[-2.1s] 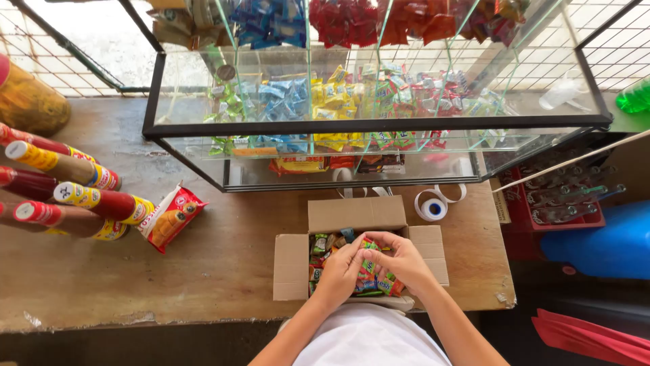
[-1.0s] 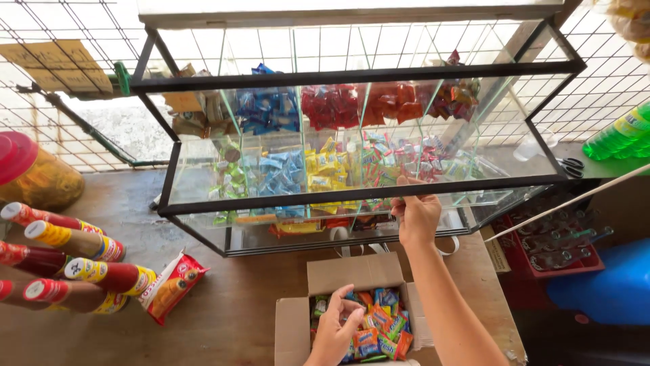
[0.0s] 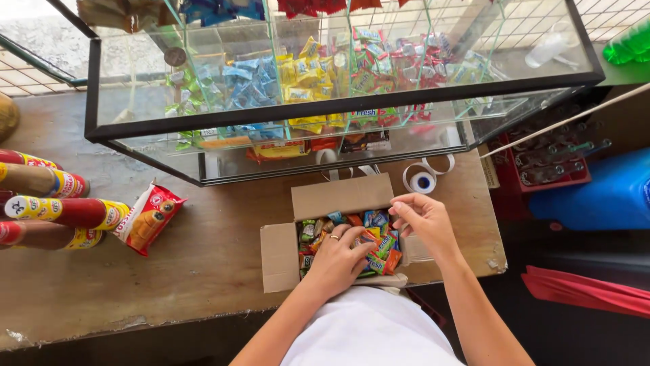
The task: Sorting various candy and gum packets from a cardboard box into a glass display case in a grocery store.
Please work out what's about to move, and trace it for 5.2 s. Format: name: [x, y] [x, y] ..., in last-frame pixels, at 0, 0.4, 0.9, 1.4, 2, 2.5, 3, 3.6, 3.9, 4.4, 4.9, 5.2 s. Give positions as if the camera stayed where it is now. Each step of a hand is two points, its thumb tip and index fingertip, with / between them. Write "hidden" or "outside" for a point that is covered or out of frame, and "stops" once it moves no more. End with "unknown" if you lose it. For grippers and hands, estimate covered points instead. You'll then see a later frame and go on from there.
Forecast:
green V-Fresh gum packets: hidden hidden [362, 246] [350, 239] [363, 238] [345, 235] [346, 230] [354, 220] [363, 180] [381, 117] hidden hidden
left hand: [364, 262]/[373, 247] [350, 249]/[353, 244] [367, 258]/[366, 233] [352, 246]/[349, 218] [364, 250]/[364, 236] [347, 241]/[351, 223] [355, 247]/[352, 239] [352, 226]/[344, 208] [364, 189]/[364, 175] [378, 119]/[377, 109] [382, 135]/[385, 127] [383, 210]/[383, 202]
right hand: [398, 204]/[394, 201] [384, 243]/[384, 233] [375, 250]/[376, 240] [395, 244]/[384, 232] [375, 235]/[372, 229] [374, 271]/[380, 263] [370, 260]/[368, 254] [380, 230]/[378, 228] [380, 188]/[377, 186] [399, 119]/[395, 116] [404, 126]/[399, 115] [399, 185]/[394, 181]

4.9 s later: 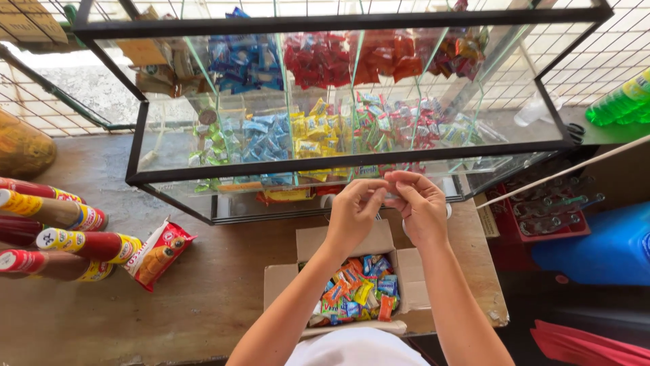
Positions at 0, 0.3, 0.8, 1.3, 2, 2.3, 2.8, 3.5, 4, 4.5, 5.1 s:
small lime-green candy packets: hidden hidden hidden hidden [366, 279] [331, 265] [310, 264] [289, 261] [291, 259] [295, 261] [281, 250]
left hand: [382, 192]/[385, 185] [383, 260]/[384, 252] [365, 303]/[367, 296] [364, 303]/[361, 296] [362, 286]/[368, 273] [331, 270]/[332, 263] [308, 269]/[310, 261] [287, 264]/[289, 257] [289, 263]/[290, 257] [295, 265]/[296, 258] [270, 256]/[280, 245]
right hand: [402, 183]/[398, 173] [399, 235]/[395, 231] [398, 298]/[388, 284] [389, 302]/[383, 286] [375, 286]/[376, 275] [360, 298]/[358, 290] [349, 323]/[342, 307] [304, 321]/[302, 306] [334, 309]/[336, 304] [310, 284]/[317, 281] [295, 247]/[295, 249]

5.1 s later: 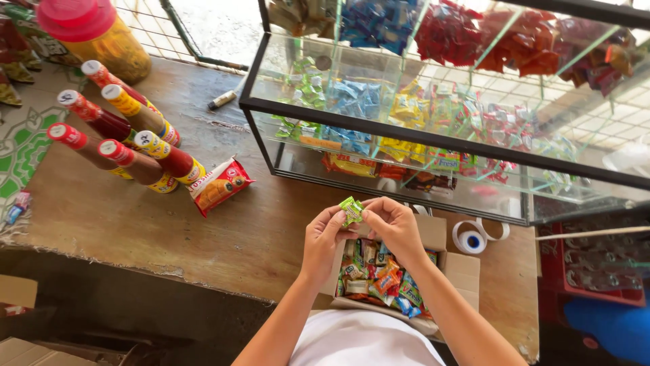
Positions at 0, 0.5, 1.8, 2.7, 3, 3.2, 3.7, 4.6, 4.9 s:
small lime-green candy packets: [350, 210] [301, 129] hidden hidden hidden hidden hidden hidden hidden
green V-Fresh gum packets: hidden hidden hidden hidden [372, 260] [374, 259] [342, 242] [351, 252] [374, 259]
left hand: [341, 212]/[351, 206] [305, 138]/[306, 132] [363, 251]/[367, 245] [355, 254]/[359, 246] [365, 262]/[373, 249] [360, 255]/[365, 249] [337, 238]/[340, 232] [353, 249]/[357, 238] [377, 265]/[378, 254]
right hand: [365, 213]/[363, 214] [322, 155]/[317, 135] [371, 274]/[365, 266] [369, 269]/[362, 259] [384, 263]/[379, 254] [389, 257]/[385, 251] [354, 280]/[354, 275] [377, 272]/[381, 272] [396, 275]/[399, 276]

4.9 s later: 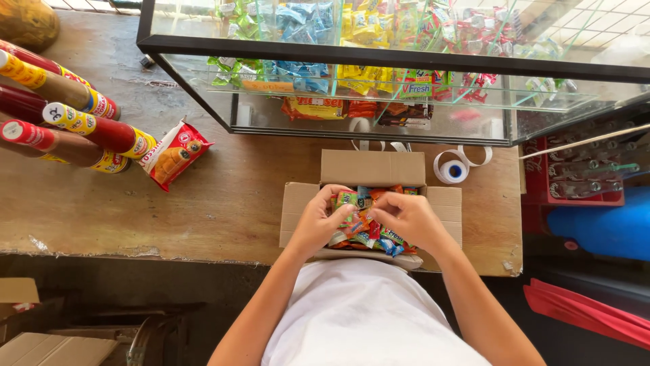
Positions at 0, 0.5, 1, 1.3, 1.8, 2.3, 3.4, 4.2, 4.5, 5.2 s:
green V-Fresh gum packets: [347, 201] [355, 213] [356, 213] [358, 213] [359, 216] hidden hidden [376, 231] [370, 209] [395, 205]
left hand: [351, 207]/[351, 195] [358, 217]/[364, 204] [364, 215]/[366, 200] [364, 217]/[368, 204] [372, 223]/[370, 206] [376, 237]/[388, 232] [373, 242]/[375, 240] [384, 245]/[383, 235] [380, 209]/[378, 202] [405, 205]/[398, 194]
right hand: [372, 213]/[375, 213] [382, 232]/[386, 220] [389, 214]/[391, 205] [400, 225]/[402, 211] [391, 232]/[398, 220] [410, 198]/[418, 187] [401, 218]/[404, 207] [408, 212]/[417, 194] [421, 212]/[419, 195] [410, 213]/[406, 193]

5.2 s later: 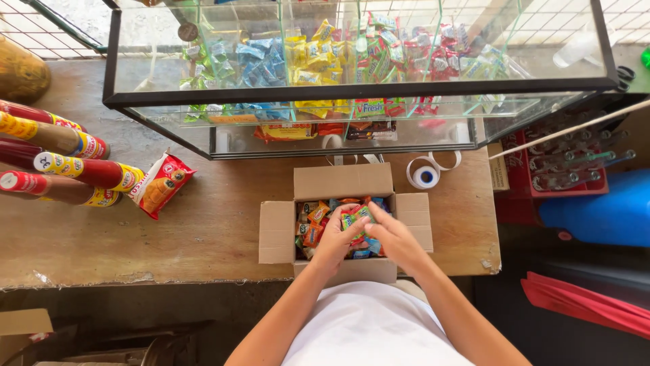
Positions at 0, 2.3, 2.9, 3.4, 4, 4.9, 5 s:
green V-Fresh gum packets: hidden hidden hidden [316, 212] [325, 214] [340, 218] [340, 217]
left hand: [363, 219]/[359, 208] [379, 199]/[382, 191] [366, 212]/[365, 208] [319, 200]/[317, 198] [350, 229]/[349, 214] [347, 221]/[342, 210] [349, 218]/[345, 206]
right hand: [370, 227]/[369, 206] outside [424, 318]/[424, 308] [382, 224]/[382, 219] [375, 206]/[366, 201] [371, 227]/[364, 217] [372, 226]/[367, 222]

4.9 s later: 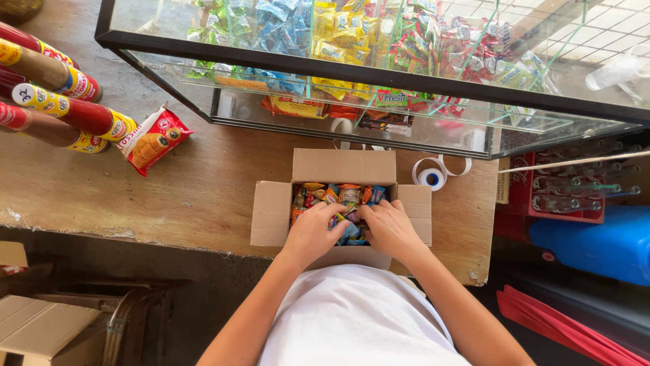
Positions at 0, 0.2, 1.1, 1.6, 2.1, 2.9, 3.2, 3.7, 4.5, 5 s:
green V-Fresh gum packets: [340, 219] [340, 219] [346, 204] [315, 211] [324, 211] [329, 212] [327, 212] [328, 218] [327, 220] [332, 213]
left hand: [347, 224]/[343, 210] [350, 221]/[347, 208] [347, 207]/[347, 200] [313, 200]/[322, 189] [333, 205]/[334, 194] [338, 213]/[335, 203] [337, 212]/[341, 205] [341, 215]/[346, 211] [343, 217]/[345, 214] [335, 208]/[330, 208]
right hand: [370, 231]/[364, 220] [371, 231]/[366, 226] [356, 199]/[352, 193] [348, 216]/[346, 207] [348, 217]/[344, 210] [372, 228]/[383, 224] [360, 221]/[356, 212] [378, 231]/[369, 222] [365, 225]/[360, 221] [366, 220]/[362, 217]

